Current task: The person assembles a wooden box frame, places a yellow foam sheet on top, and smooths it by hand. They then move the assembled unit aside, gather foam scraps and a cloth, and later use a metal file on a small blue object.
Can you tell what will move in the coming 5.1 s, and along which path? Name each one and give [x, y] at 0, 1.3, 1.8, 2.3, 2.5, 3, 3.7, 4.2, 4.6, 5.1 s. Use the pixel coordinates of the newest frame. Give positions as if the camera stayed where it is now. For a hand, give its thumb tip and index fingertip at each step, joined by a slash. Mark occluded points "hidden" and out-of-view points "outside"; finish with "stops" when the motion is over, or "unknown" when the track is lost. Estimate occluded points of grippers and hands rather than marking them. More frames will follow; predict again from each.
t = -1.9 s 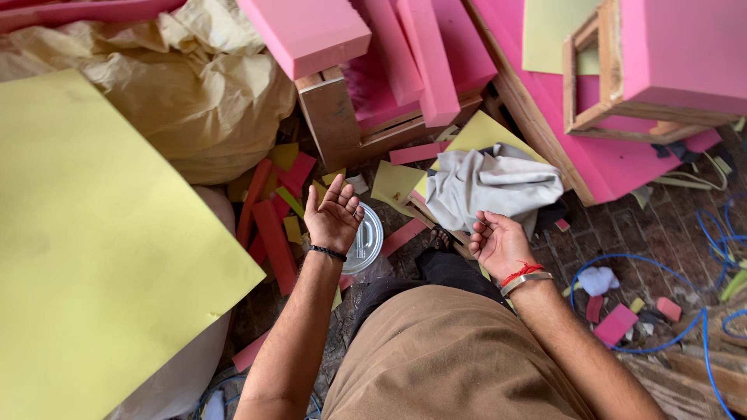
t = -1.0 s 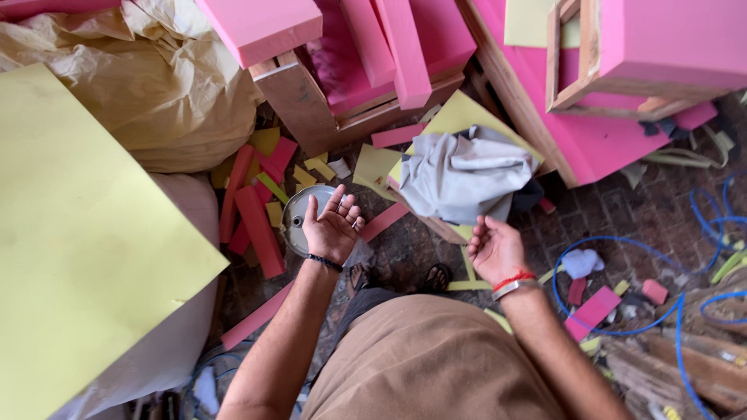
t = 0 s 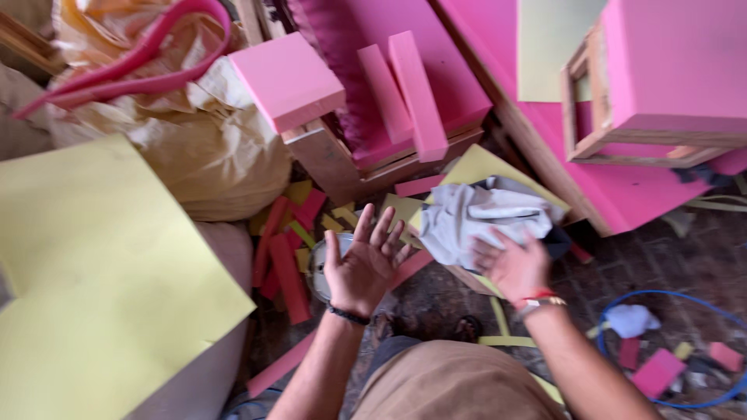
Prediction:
left hand: [359, 235]/[384, 206] [321, 247]/[302, 233] [304, 234]/[309, 220] [310, 248]/[317, 237] [320, 243]/[330, 234] [335, 239]/[344, 234] [522, 249]/[513, 241] [730, 291]/[724, 276] outside outside
right hand: [516, 232]/[490, 226] [503, 254]/[498, 262] [505, 250]/[492, 255] [512, 272]/[499, 276] [536, 286]/[523, 289] [550, 286]/[543, 289] [742, 416]/[746, 408] outside outside outside

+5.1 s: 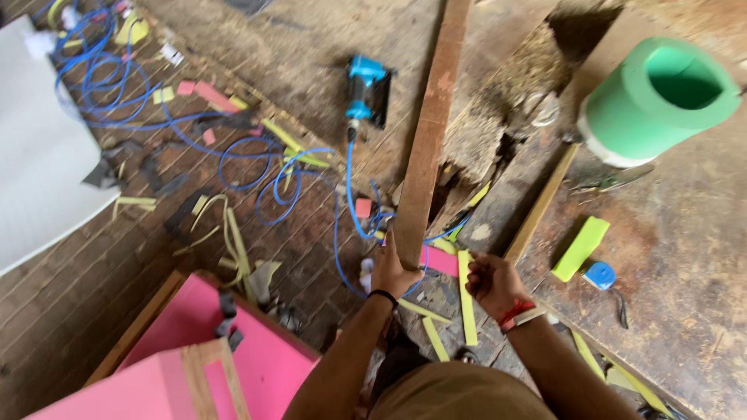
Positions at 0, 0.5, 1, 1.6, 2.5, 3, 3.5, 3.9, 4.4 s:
long brown wooden plank: [435, 111] [452, 84] [435, 96] [455, 107] [459, 102] [457, 102] [459, 97] stops
left hand: [425, 274]/[386, 222] [445, 224]/[408, 185] [407, 251]/[371, 208] [374, 226]/[341, 196] [386, 218]/[350, 199] [386, 214]/[350, 197] [384, 208]/[348, 190] [386, 211]/[351, 193] [381, 220]/[349, 187]
right hand: [480, 255]/[472, 255] [512, 271]/[504, 270] [501, 272]/[495, 273] [478, 266]/[472, 268] [487, 258]/[481, 259] [483, 253]/[476, 254] [483, 251]/[476, 252] [481, 251]/[476, 252] [488, 238]/[484, 240]

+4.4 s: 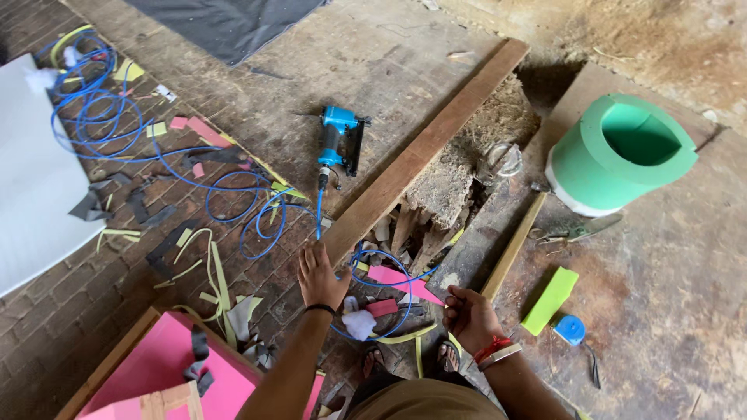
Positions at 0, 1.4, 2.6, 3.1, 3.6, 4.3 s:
long brown wooden plank: [425, 147] [441, 148] [437, 189] stops
lime green foam strip: [550, 300] [550, 300] [550, 300] [547, 306] outside outside
left hand: [350, 267]/[318, 234] [408, 222]/[407, 197] [501, 356]/[519, 342] [546, 347]/[562, 336] outside outside
right hand: [456, 288]/[453, 290] [529, 266]/[525, 266] outside outside outside outside

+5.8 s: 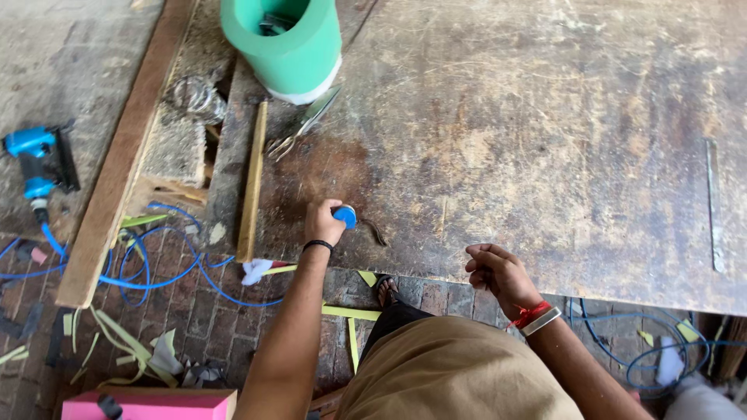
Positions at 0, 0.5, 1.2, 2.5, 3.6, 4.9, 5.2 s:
blue tape measure: [344, 217] [462, 221] [641, 188] [624, 171] [642, 188] [601, 186] [589, 177]
long flat metal blade: [713, 210] [713, 210] [685, 208] [708, 261] outside [685, 183] [662, 195]
left hand: [345, 213]/[340, 194] [462, 227]/[455, 210] [626, 192]/[627, 169] [607, 186]/[608, 153] [615, 151]/[638, 156] [588, 158]/[598, 160] [569, 155]/[579, 152]
right hand: [479, 252]/[470, 253] [608, 229]/[598, 226] [676, 173]/[686, 168] [648, 192]/[639, 196] [713, 177]/[701, 168] [651, 184]/[648, 178] [625, 192]/[622, 177]

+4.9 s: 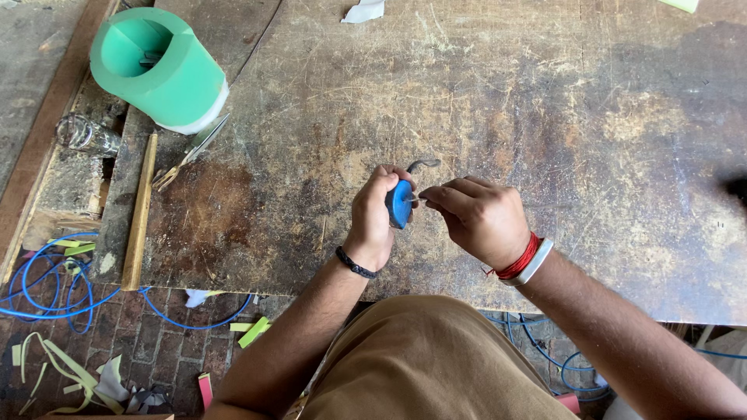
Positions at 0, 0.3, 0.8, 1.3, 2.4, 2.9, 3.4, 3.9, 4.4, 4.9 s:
blue tape measure: [400, 203] [388, 196] [379, 190] [393, 204] [409, 230] [398, 229] [394, 222] [382, 210] [369, 206] [368, 196]
long flat metal blade: [449, 199] [436, 211] [460, 258] [520, 137] [525, 119] [504, 184] [503, 184] [417, 223] [444, 278] [452, 272]
left hand: [390, 177]/[404, 179] [374, 175]/[386, 172] [369, 176]/[378, 170] [379, 172]/[401, 180] [408, 193]/[426, 213] [395, 196]/[411, 209] [388, 189]/[406, 199] [365, 185]/[379, 187] [353, 190]/[364, 187] [357, 184]/[359, 173]
right hand: [429, 201]/[426, 195] [412, 208]/[409, 195] [403, 202]/[396, 204] [442, 189]/[425, 185] [443, 217]/[424, 212] [436, 212]/[416, 212] [434, 209]/[416, 206] [404, 225]/[405, 217] [393, 227]/[389, 223] [403, 215]/[395, 216]

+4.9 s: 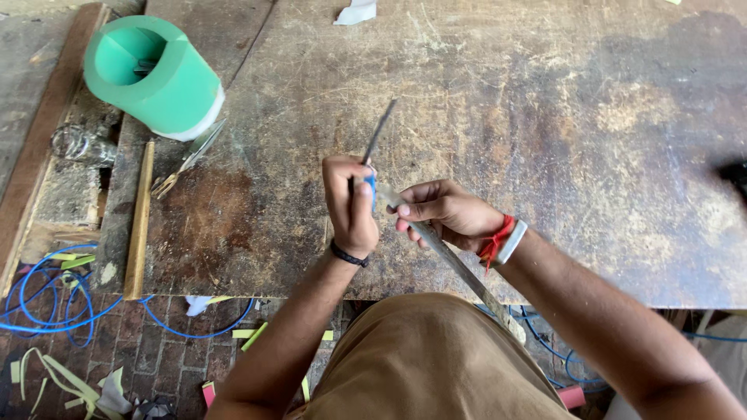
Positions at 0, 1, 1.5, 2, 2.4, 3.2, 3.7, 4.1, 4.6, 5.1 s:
blue tape measure: [370, 191] [402, 193] [438, 194] [407, 218] [363, 220] [380, 216] [373, 213] [373, 217] [387, 223] [383, 211]
long flat metal blade: [455, 264] [440, 226] [477, 229] [449, 251] [410, 199] [420, 203] [469, 168] [489, 131] [502, 134] [491, 195]
left hand: [359, 179]/[360, 168] [373, 203]/[372, 190] [349, 200]/[342, 190] [390, 240]/[387, 213] [363, 233]/[367, 209] [380, 236]/[385, 190] [343, 199]/[390, 204] [339, 196]/[393, 206] [365, 193]/[407, 211] [362, 189]/[395, 200]
right hand: [405, 210]/[397, 211] [402, 208]/[412, 183] [441, 204]/[450, 186] [412, 231]/[417, 205] [396, 208]/[400, 192] [408, 209]/[407, 200] [410, 207]/[389, 208] [401, 219]/[389, 217] [415, 227]/[399, 223] [419, 208]/[405, 208]

